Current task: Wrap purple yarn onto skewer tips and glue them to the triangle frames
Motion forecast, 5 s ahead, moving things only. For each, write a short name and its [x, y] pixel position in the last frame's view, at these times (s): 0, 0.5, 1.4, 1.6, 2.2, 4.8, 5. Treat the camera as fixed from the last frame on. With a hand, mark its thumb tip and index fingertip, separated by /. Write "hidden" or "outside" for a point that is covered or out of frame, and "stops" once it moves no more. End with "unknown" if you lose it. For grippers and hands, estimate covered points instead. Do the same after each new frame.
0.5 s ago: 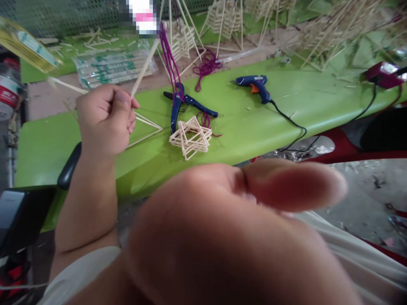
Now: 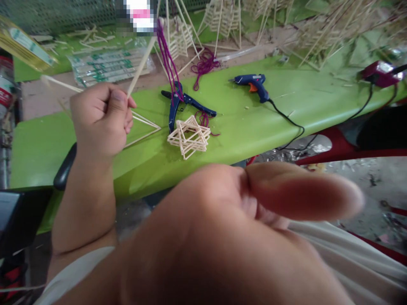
wooden skewer with purple yarn tip: [140, 69] [141, 70] [143, 101] [145, 109] [150, 106] hidden hidden
left hand: [125, 95]/[130, 107] [129, 91]/[134, 109] [140, 115]/[145, 106] [146, 115]/[153, 109] [148, 111]/[154, 109] unknown

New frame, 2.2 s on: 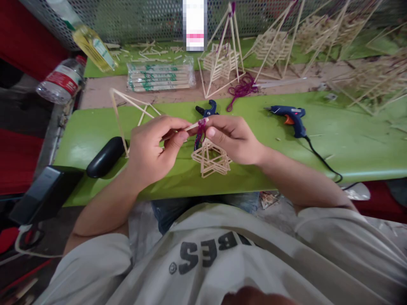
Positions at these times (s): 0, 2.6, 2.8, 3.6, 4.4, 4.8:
wooden skewer with purple yarn tip: [189, 128] hidden hidden [96, 100] [82, 103] [84, 102]
right hand: [204, 134]/[192, 135] [198, 121]/[194, 122] [192, 120]/[189, 119] [100, 107]/[121, 106] [90, 108]/[116, 103] [115, 94]/[123, 103]

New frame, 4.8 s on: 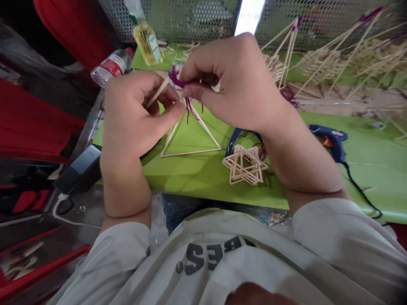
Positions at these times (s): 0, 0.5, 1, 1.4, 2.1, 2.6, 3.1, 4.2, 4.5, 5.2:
wooden skewer with purple yarn tip: [158, 92] [159, 96] [117, 92] [101, 88] [158, 92] [163, 93] [155, 84] [356, 107] [342, 119] [348, 153]
triangular skewer frame: [189, 131] [189, 131] [189, 131] [189, 131] [189, 131] [189, 131] [189, 131] [314, 159] [305, 161] [306, 201]
left hand: [188, 113]/[177, 106] [189, 98]/[176, 92] [158, 87]/[156, 75] [154, 79]/[153, 78] [184, 105]/[170, 99] [192, 115]/[171, 97] [193, 106]/[169, 89] outside/[352, 120] [393, 151]/[339, 129] [391, 189]/[352, 165]
right hand: [186, 90]/[192, 99] [181, 104]/[203, 101] [193, 100]/[198, 101] [190, 102]/[198, 103] [195, 98]/[199, 99] [200, 105]/[207, 106] [185, 91]/[196, 97] [402, 105]/[309, 136] [382, 135]/[299, 149] outside/[320, 170]

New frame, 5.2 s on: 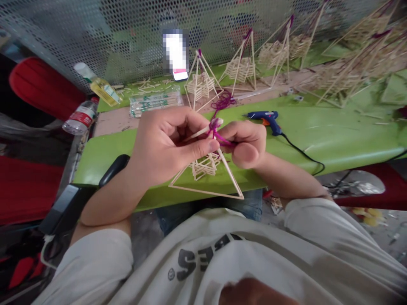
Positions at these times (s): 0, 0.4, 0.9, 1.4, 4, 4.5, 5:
wooden skewer with purple yarn tip: [197, 135] [180, 155] [179, 173] [232, 203] [239, 169] [234, 167] [239, 157]
triangular skewer frame: [209, 172] [198, 174] [200, 186] [247, 244] [251, 175] [246, 173] [250, 164]
left hand: [224, 148]/[208, 141] [205, 173]/[194, 159] [211, 188]/[202, 179] [255, 237]/[254, 204] unknown
right hand: [233, 149]/[212, 148] [197, 169]/[194, 173] [207, 182]/[201, 185] [261, 218]/[257, 221] [270, 163]/[261, 164] [266, 163]/[256, 165] [269, 156]/[263, 158]

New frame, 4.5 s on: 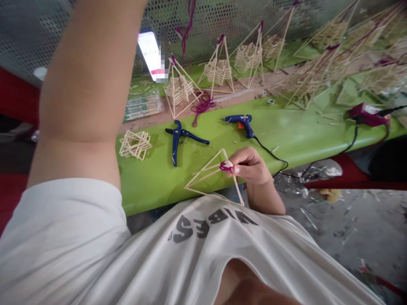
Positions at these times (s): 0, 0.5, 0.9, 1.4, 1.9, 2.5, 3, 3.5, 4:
wooden skewer with purple yarn tip: [207, 176] [209, 169] [188, 176] [201, 176] [192, 154] [159, 153] [159, 150] [161, 159] [162, 157]
triangular skewer frame: [218, 179] [220, 171] [201, 165] [209, 163] [204, 155] [173, 159] [170, 157] [172, 159] [174, 162]
blue cutting pliers: [179, 134] [179, 134] [187, 121] [233, 91] stops
right hand: [231, 172]/[225, 173] [232, 167]/[228, 168] [208, 178]/[207, 184] [228, 176]/[219, 172] [211, 148]/[207, 148] [175, 155]/[175, 156] [172, 153]/[173, 158] [176, 157]/[175, 159] [180, 160]/[178, 159]

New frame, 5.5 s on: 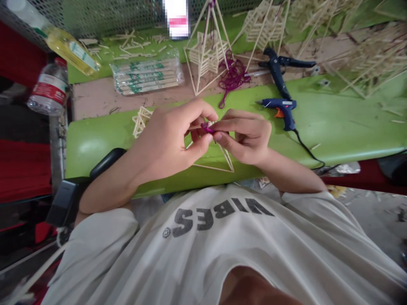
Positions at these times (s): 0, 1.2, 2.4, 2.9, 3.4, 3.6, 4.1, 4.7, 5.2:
triangular skewer frame: [210, 152] [212, 147] [209, 138] [208, 145] [208, 146] [209, 146] stops
left hand: [209, 137]/[216, 127] [208, 129]/[208, 136] [204, 129]/[207, 135] [207, 128]/[208, 135] [207, 128]/[209, 136] [207, 129]/[209, 136] [206, 129]/[208, 135] [208, 126]/[208, 133] [210, 130]/[210, 136]
right hand: [214, 139]/[207, 136] [214, 135]/[205, 147] [215, 9]/[210, 7] outside [222, 0]/outside [223, 8]/outside outside [223, 126]/[200, 143] [213, 130]/[205, 143]

